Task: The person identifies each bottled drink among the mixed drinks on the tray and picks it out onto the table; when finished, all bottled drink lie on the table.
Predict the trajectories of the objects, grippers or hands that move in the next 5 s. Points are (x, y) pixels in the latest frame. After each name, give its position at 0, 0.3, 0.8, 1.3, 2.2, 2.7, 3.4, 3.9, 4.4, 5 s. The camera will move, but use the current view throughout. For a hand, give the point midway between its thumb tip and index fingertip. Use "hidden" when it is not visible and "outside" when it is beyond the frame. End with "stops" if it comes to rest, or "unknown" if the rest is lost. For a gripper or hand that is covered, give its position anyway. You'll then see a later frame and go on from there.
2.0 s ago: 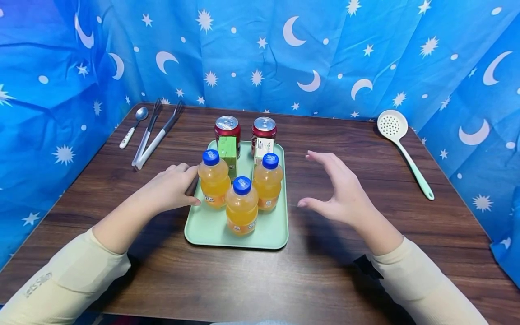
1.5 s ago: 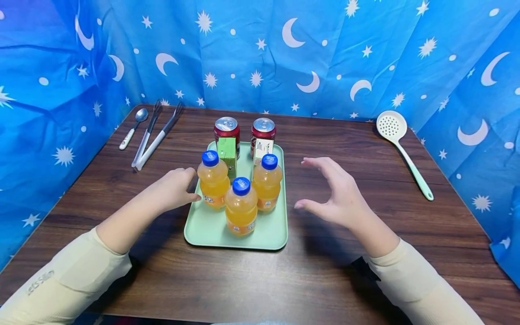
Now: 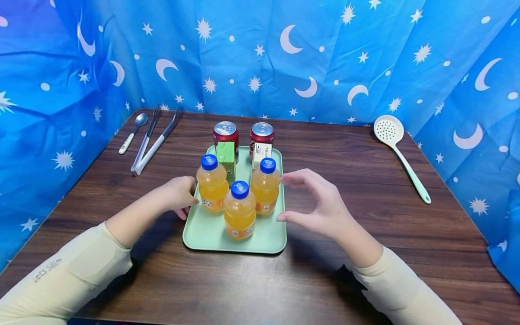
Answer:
right hand: (284, 199) (279, 201) (270, 206) (261, 204) (252, 204) (244, 205) (238, 204) stops

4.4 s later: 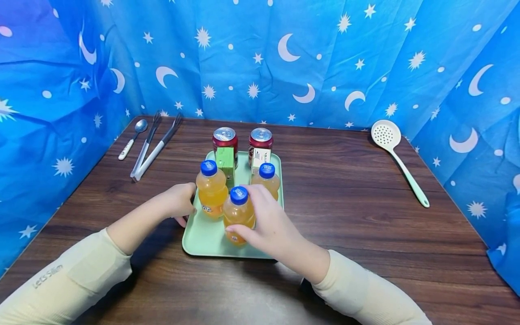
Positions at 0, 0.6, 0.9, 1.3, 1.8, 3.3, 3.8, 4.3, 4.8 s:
orange soda bottle with blue cap: (239, 217) (239, 217) (239, 217) (240, 217) (240, 218) (244, 219) (246, 219) (248, 220) (249, 223)
right hand: (235, 209) (236, 208) (237, 207) (237, 209) (237, 210) (242, 210) (243, 211) (245, 211) (247, 214)

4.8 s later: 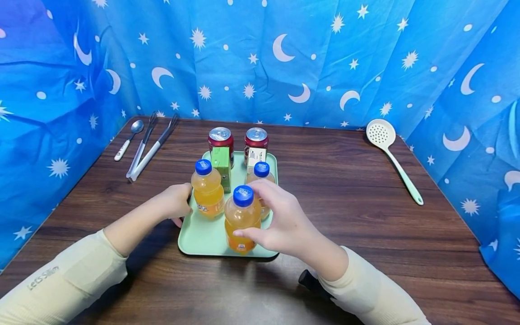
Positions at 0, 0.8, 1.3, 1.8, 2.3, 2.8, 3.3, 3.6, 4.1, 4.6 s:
orange soda bottle with blue cap: (243, 220) (244, 223) (246, 224) (253, 220) (261, 216) (269, 210) (271, 209) (275, 204) (280, 196) (285, 187)
right hand: (241, 213) (241, 216) (243, 216) (249, 210) (260, 206) (268, 202) (269, 200) (275, 195) (281, 187) (286, 176)

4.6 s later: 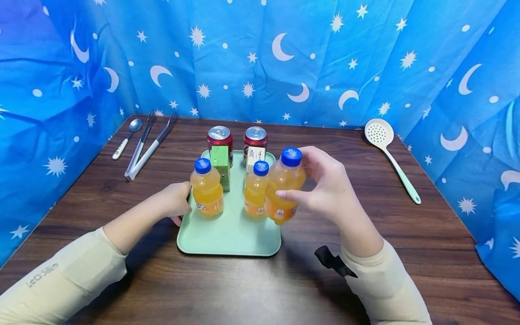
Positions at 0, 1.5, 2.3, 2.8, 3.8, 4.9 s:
orange soda bottle with blue cap: (285, 186) (296, 168) (298, 162) (299, 160) stops
right hand: (286, 175) (299, 154) (301, 148) (302, 147) stops

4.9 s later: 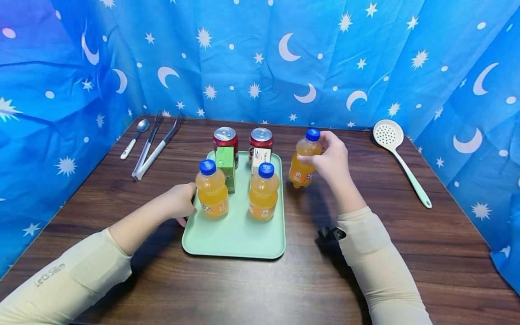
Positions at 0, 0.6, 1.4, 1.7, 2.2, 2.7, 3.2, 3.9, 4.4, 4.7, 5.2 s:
right hand: (310, 146) (310, 146) (309, 147) (309, 147) (309, 149) (309, 149) (309, 150) (309, 147) (315, 144) (317, 142) (320, 144)

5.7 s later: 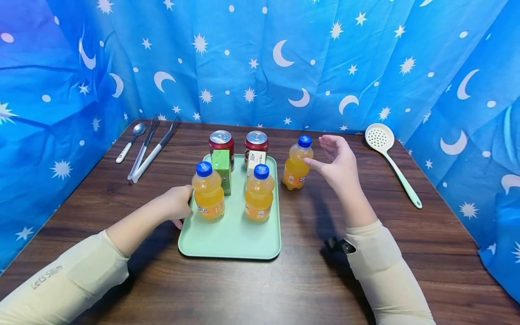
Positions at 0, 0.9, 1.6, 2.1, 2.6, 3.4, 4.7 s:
right hand: (318, 147) (300, 146) (280, 159) (272, 164) (269, 170) (263, 175) (257, 183)

